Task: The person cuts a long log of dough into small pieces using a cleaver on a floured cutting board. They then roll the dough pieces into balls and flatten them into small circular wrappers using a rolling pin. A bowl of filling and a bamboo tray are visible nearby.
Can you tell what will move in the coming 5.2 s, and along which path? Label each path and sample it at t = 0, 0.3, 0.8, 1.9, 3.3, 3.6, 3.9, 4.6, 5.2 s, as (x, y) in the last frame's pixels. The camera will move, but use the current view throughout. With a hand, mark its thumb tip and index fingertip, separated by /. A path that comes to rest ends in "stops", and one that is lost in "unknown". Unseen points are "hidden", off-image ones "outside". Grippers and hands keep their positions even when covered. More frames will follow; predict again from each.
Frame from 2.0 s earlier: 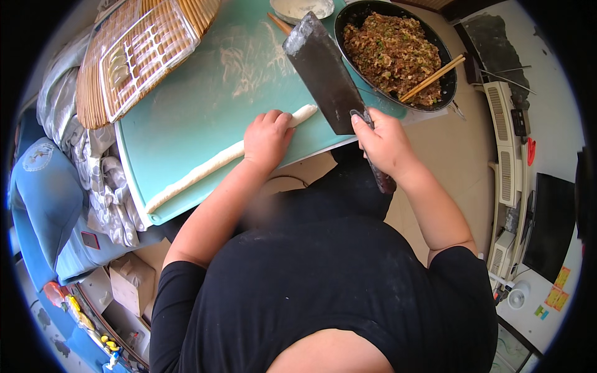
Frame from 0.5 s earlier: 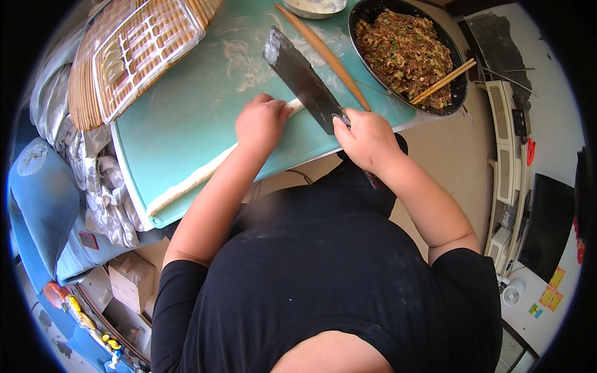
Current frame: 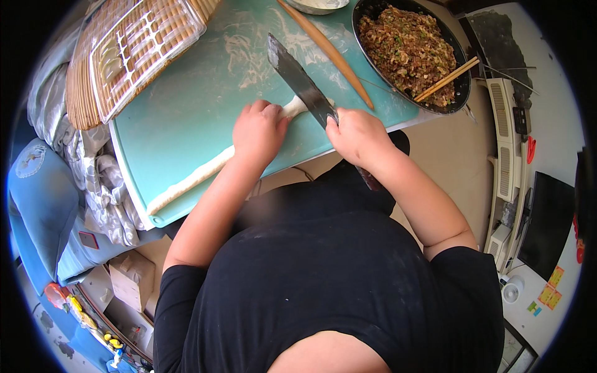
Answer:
steel cleaver: (304, 86) (312, 86) (296, 100) (285, 96) (272, 104) (282, 92) (266, 103) (342, 69) (455, 87)
long dough log: (224, 159) (225, 159) (225, 158) (214, 164) (214, 167) (206, 167) (204, 169) (204, 171) (220, 160)
left hand: (285, 119)/(281, 111) (287, 133)/(289, 126) (285, 134)/(286, 125) (274, 119)/(269, 112) (266, 144)/(267, 131) (255, 125)/(251, 120) (256, 123)/(251, 120) (260, 135)/(253, 127) outside
right hand: (328, 118)/(341, 126) (339, 128)/(344, 130) (326, 145)/(328, 140) (316, 133)/(325, 136) (302, 145)/(312, 148) (312, 138)/(321, 141) (302, 140)/(310, 143) (359, 125)/(356, 133) (446, 140)/(437, 135)

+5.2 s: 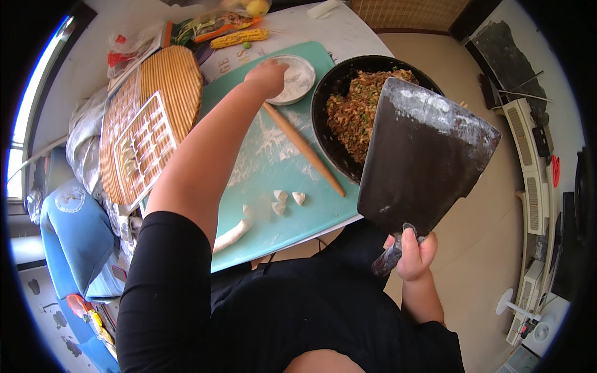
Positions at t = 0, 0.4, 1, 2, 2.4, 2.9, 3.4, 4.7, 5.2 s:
steel cleaver: (422, 163) (420, 154) (399, 170) (387, 171) (354, 166) (285, 184) (250, 203) (244, 200) (247, 196)
long dough log: (227, 239) (227, 239) (227, 239) (227, 239) (214, 246) (220, 234) (217, 236) (212, 237) (213, 242)
left hand: (282, 81)/(285, 69) (280, 84)/(278, 82) (288, 218)/(307, 201) (230, 167)/(230, 147) (244, 230)/(234, 212) (259, 209)/(251, 198) (252, 215)/(248, 204) (238, 203)/(237, 198) (246, 217)/(243, 208)
right hand: (407, 229)/(398, 224) (409, 220)/(401, 212) (395, 226)/(386, 226) (386, 231)/(375, 230) (362, 225)/(356, 229) (312, 222)/(316, 216) (288, 235)/(294, 235) (279, 228)/(286, 226) (280, 227)/(287, 227)

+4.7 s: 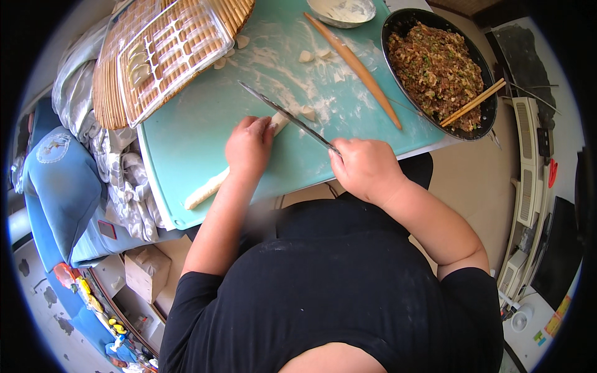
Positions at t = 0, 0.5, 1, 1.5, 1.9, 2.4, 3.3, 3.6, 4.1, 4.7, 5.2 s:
steel cleaver: (291, 117) (291, 116) (283, 127) (276, 123) (281, 118) (268, 125) (269, 137) (265, 134) (274, 133) (298, 125) (278, 134)
left hand: (270, 127)/(269, 121) (279, 144)/(278, 132) (279, 148)/(277, 138) (276, 156)/(274, 142) (259, 138)/(255, 131) (260, 139)/(256, 133) (265, 158)/(262, 147) (265, 159)/(263, 147) (209, 133)/(201, 115) (227, 163)/(222, 149) (243, 159)/(244, 143)
right hand: (333, 154)/(339, 153) (331, 153)/(336, 155) (326, 169)/(333, 169) (317, 162)/(326, 164) (322, 159)/(325, 157) (312, 159)/(322, 162) (311, 175)/(319, 174) (305, 171)/(316, 173) (314, 176)/(318, 170) (337, 175)/(343, 174) (322, 179)/(328, 178)

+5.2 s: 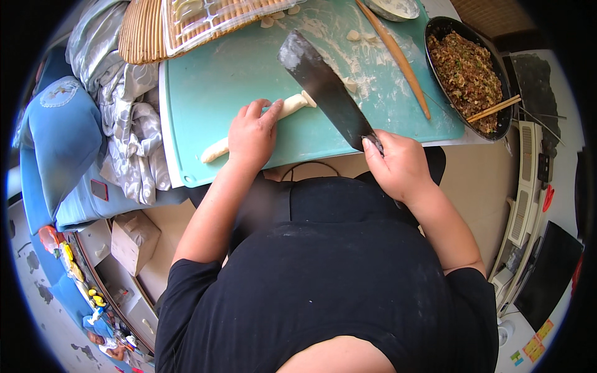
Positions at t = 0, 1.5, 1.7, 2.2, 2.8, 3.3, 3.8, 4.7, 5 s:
steel cleaver: (328, 93) (309, 90) (371, 72) (438, 101) (447, 113) (442, 105) (440, 108) (410, 88) (365, 87)
long dough log: (254, 128) (249, 136) (235, 143) (290, 117) (290, 117) (290, 117) (290, 117) (259, 127) (261, 133)
left hand: (275, 119)/(280, 102) (284, 126)/(277, 110) (294, 112)/(283, 88) (324, 57)/(319, 42) (352, 5)/(356, 7) (338, 84)/(349, 62) (331, 39)/(328, 23) (305, 99)/(290, 75) (303, 113)/(289, 99)
right hand: (367, 143)/(369, 145) (342, 127)/(349, 131) (394, 126)/(387, 126) (444, 152)/(436, 158) (454, 162)/(452, 165) (449, 155)/(448, 162) (447, 159)/(444, 167) (422, 138)/(422, 130) (396, 140)/(390, 114)

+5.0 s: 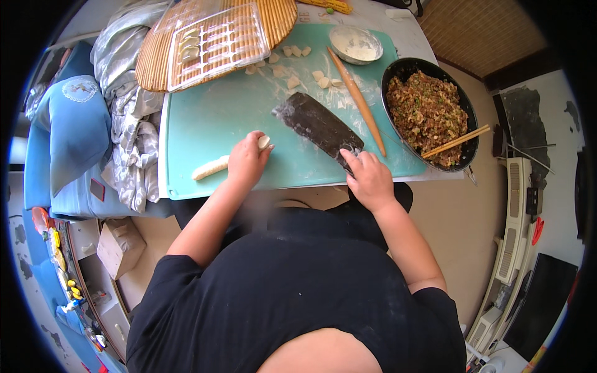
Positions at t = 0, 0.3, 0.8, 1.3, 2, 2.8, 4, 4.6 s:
long dough log: (229, 161) (216, 161) (228, 113) (198, 139) (198, 142) (207, 137) (226, 161) (228, 153)
left hand: (272, 150)/(261, 137) (254, 137)/(243, 138) (229, 95)/(240, 79) (178, 79)/(223, 55) (180, 113)/(222, 73) (183, 83)/(202, 87) (233, 172)/(226, 147) (229, 155)/(218, 133)
right hand: (351, 176)/(343, 152) (350, 167)/(343, 152) (249, 81)/(232, 86) (227, 119)/(218, 83) (231, 108)/(222, 85) (227, 150)/(234, 145) (240, 175)/(236, 148) (247, 161)/(253, 132)

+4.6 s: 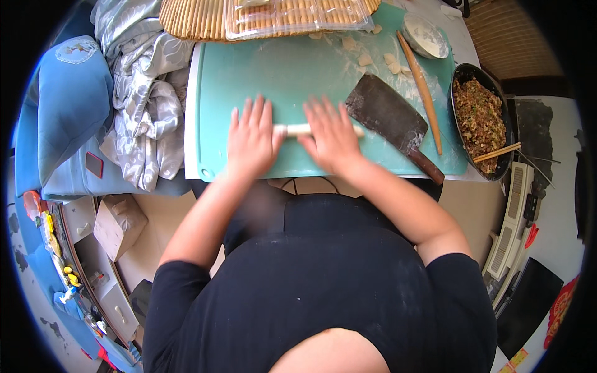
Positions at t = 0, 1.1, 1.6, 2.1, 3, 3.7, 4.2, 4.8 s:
steel cleaver: (389, 116) (389, 116) (384, 114) (387, 113) (358, 115) (344, 107) (354, 102) (343, 107)
long dough log: (293, 131) (294, 134) (285, 129) (240, 113) (300, 132) (299, 133) (288, 123) (288, 127)
left hand: (280, 129)/(266, 102) (243, 147)/(243, 131) (258, 89)/(251, 81) (308, 91)/(302, 77) (322, 132)/(324, 115) (323, 135)/(327, 119) (311, 109)/(306, 103) (311, 115)/(307, 107)
right hand: (300, 138)/(308, 106) (339, 148)/(341, 118) (416, 167)/(422, 143) (419, 173)/(429, 146) (392, 162)/(391, 156) (375, 154)/(377, 159) (385, 151)/(384, 148) (372, 148)/(377, 153)

